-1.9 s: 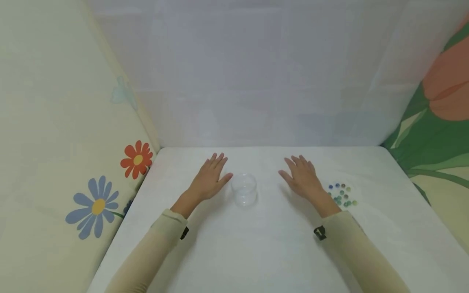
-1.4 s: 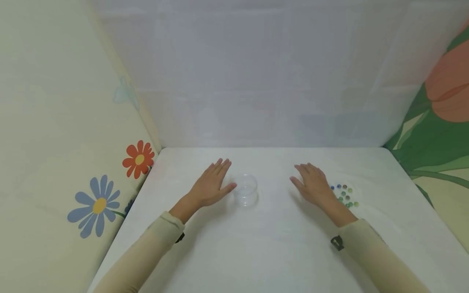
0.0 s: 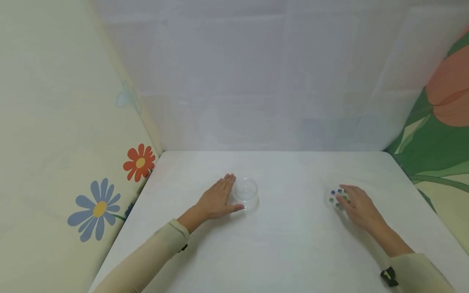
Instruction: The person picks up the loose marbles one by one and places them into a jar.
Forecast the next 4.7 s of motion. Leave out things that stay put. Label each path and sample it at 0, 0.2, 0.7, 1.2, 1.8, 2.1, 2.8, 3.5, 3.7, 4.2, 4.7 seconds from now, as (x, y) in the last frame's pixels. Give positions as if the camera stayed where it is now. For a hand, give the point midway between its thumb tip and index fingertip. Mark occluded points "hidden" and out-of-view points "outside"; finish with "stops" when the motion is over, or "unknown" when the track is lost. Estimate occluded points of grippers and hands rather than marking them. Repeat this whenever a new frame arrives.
yellow-green glass marble: (358, 209) (358, 209) (358, 209) (358, 209) (358, 209) (358, 209) (356, 208) (346, 204) (343, 202) (332, 200) (321, 198)
right hand: (331, 190) (336, 192) (346, 200) (351, 208) (350, 211) (351, 211) (350, 210) (339, 205) (335, 205) (324, 202) (312, 200)

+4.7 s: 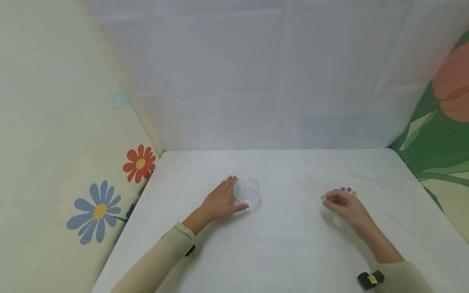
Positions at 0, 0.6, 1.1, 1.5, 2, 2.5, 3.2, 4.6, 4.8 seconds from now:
yellow-green glass marble: (323, 199) (309, 194) (297, 191) (287, 187) (278, 184) (268, 183) (258, 183) (254, 192) (254, 192)
right hand: (315, 199) (301, 195) (288, 192) (279, 188) (269, 185) (260, 185) (250, 184) (278, 188) (282, 189)

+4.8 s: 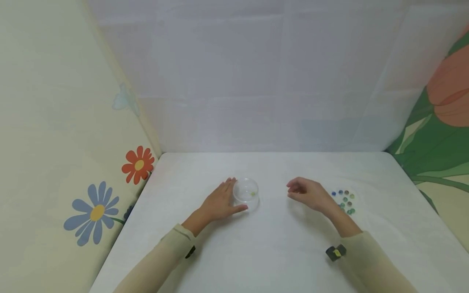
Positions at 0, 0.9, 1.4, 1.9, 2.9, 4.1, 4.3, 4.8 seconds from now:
right hand: (280, 191) (308, 191) (319, 193) (330, 193) (346, 191) (345, 196) stops

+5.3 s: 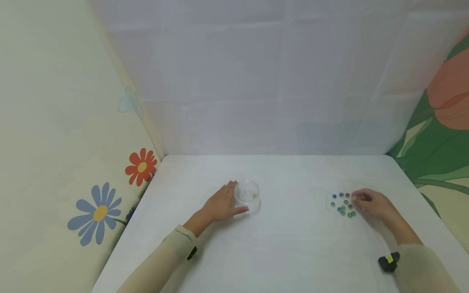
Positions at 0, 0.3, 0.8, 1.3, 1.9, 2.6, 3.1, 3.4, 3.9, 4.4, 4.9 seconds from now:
pale yellow glass marble: (353, 198) (349, 196) (342, 196) (336, 197) (327, 198) (315, 198) (308, 198) (303, 198) (297, 199) (287, 198) (282, 197)
right hand: (346, 197) (341, 195) (333, 196) (326, 197) (318, 198) (306, 198) (299, 199) (294, 199) (287, 200) (279, 199) (273, 198)

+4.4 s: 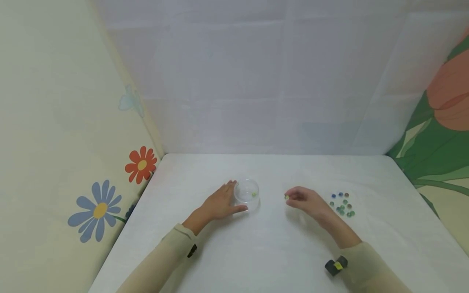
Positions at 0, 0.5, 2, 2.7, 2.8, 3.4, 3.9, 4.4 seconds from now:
pale yellow glass marble: (287, 197) (281, 196) (258, 188) hidden hidden hidden hidden hidden
right hand: (278, 198) (272, 197) (250, 189) (248, 189) (248, 189) (260, 188) (270, 189) (282, 189)

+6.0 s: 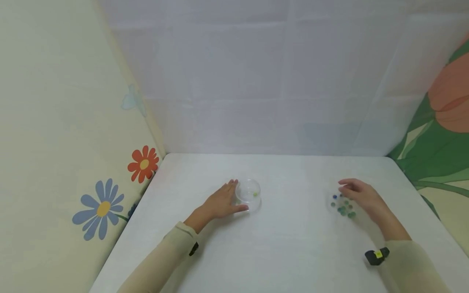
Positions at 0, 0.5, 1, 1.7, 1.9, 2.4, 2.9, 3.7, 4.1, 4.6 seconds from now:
reddish-brown glass marble: (348, 195) (348, 195) (348, 195) (348, 195) (349, 195) (349, 195) (349, 192) (338, 191) (332, 193) (323, 194)
right hand: (332, 184) (339, 186) (340, 192) (342, 196) (342, 196) (342, 197) (342, 192) (329, 192) (322, 193) (314, 194)

